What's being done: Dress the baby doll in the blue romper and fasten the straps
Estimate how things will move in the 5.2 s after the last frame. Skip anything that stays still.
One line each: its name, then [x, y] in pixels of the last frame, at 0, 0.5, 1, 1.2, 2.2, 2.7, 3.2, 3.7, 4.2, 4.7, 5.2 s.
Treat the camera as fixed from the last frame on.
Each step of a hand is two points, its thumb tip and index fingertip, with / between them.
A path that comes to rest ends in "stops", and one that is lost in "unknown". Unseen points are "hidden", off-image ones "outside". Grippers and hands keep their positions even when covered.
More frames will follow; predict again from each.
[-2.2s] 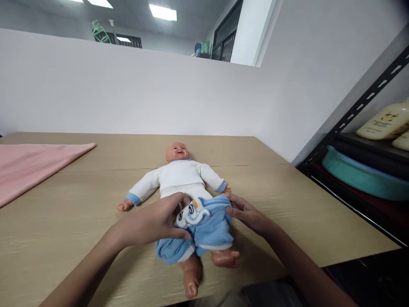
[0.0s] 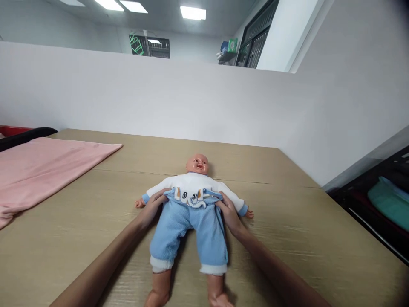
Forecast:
baby doll in white clothes: [193, 205] [190, 198] [193, 200] [193, 200] [192, 199] [191, 198] [188, 199] [189, 200] [191, 197] [196, 197] [197, 197]
blue fleece romper: [191, 221] [187, 215] [192, 215] [193, 216] [188, 213] [184, 211] [184, 215] [185, 216] [188, 213] [199, 212] [200, 214]
left hand: [170, 197]/[174, 195] [177, 191]/[180, 189] [170, 184]/[173, 184] [174, 186]/[177, 184] [171, 189]/[173, 189] [157, 189]/[160, 191] [159, 178]/[162, 179] [165, 177]/[165, 179] unknown
right hand: [212, 197]/[211, 198] [207, 186]/[207, 183] [220, 187]/[216, 190] [216, 188]/[214, 191] unknown

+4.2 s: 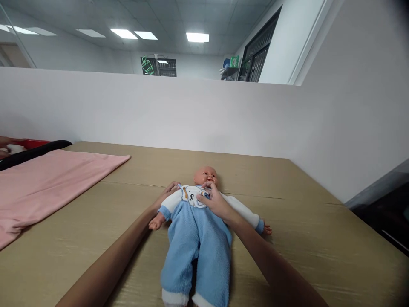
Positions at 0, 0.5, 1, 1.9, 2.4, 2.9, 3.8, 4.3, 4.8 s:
baby doll in white clothes: [201, 215] [206, 215] [208, 216] [207, 213] [209, 215] [210, 212] stops
blue fleece romper: [198, 235] [210, 233] [211, 235] [207, 233] [207, 235] [209, 231] [209, 235] [213, 238] [215, 232]
right hand: [196, 195]/[203, 189] [208, 191]/[207, 186] [211, 194]/[212, 190] [244, 218]/[242, 201] [253, 217]/[259, 206] [230, 206]/[236, 199] [242, 195]/[230, 203] unknown

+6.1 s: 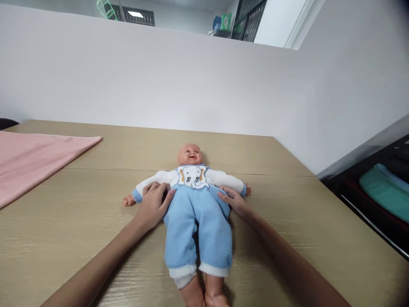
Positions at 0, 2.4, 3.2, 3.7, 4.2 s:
baby doll in white clothes: [194, 195] [194, 195] [195, 190] [182, 184] [165, 181]
blue fleece romper: [196, 214] [197, 215] [192, 218] [180, 218] [159, 211]
left hand: [175, 190]/[169, 197] [166, 306]/[160, 259] [213, 170]/[203, 149] [178, 150]/[178, 151] [156, 152]/[167, 155]
right hand: [218, 190]/[217, 194] [235, 198]/[240, 179] [219, 155]/[209, 143] [200, 187]/[199, 181] [175, 174]/[181, 175]

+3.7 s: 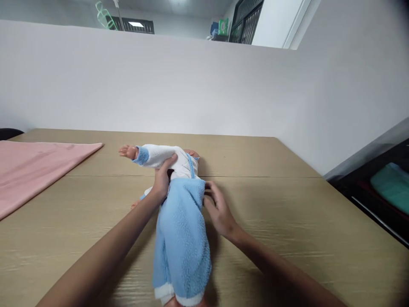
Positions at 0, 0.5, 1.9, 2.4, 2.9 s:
baby doll in white clothes: [183, 189] [166, 186] hidden [152, 184] [160, 188]
blue fleece romper: [181, 226] [159, 219] [148, 214] [133, 215] [141, 219]
left hand: [177, 155]/[178, 156] [155, 157]/[167, 160] unknown
right hand: [201, 193]/[200, 186] [174, 180]/[181, 181] [178, 191]/[181, 194] [184, 189]/[188, 187] [193, 183]/[193, 183]

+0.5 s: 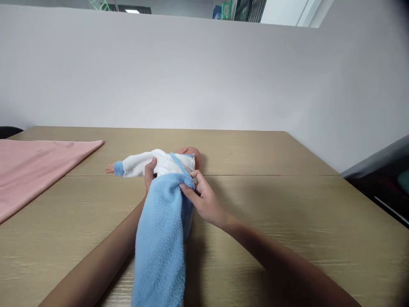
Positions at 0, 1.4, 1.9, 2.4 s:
baby doll in white clothes: [171, 188] hidden [155, 184] [164, 189]
blue fleece romper: [164, 227] [152, 221] [137, 220] [145, 225]
right hand: [181, 184]/[187, 184] [185, 195]/[188, 197] [191, 191]/[194, 189] [200, 185]/[200, 184]

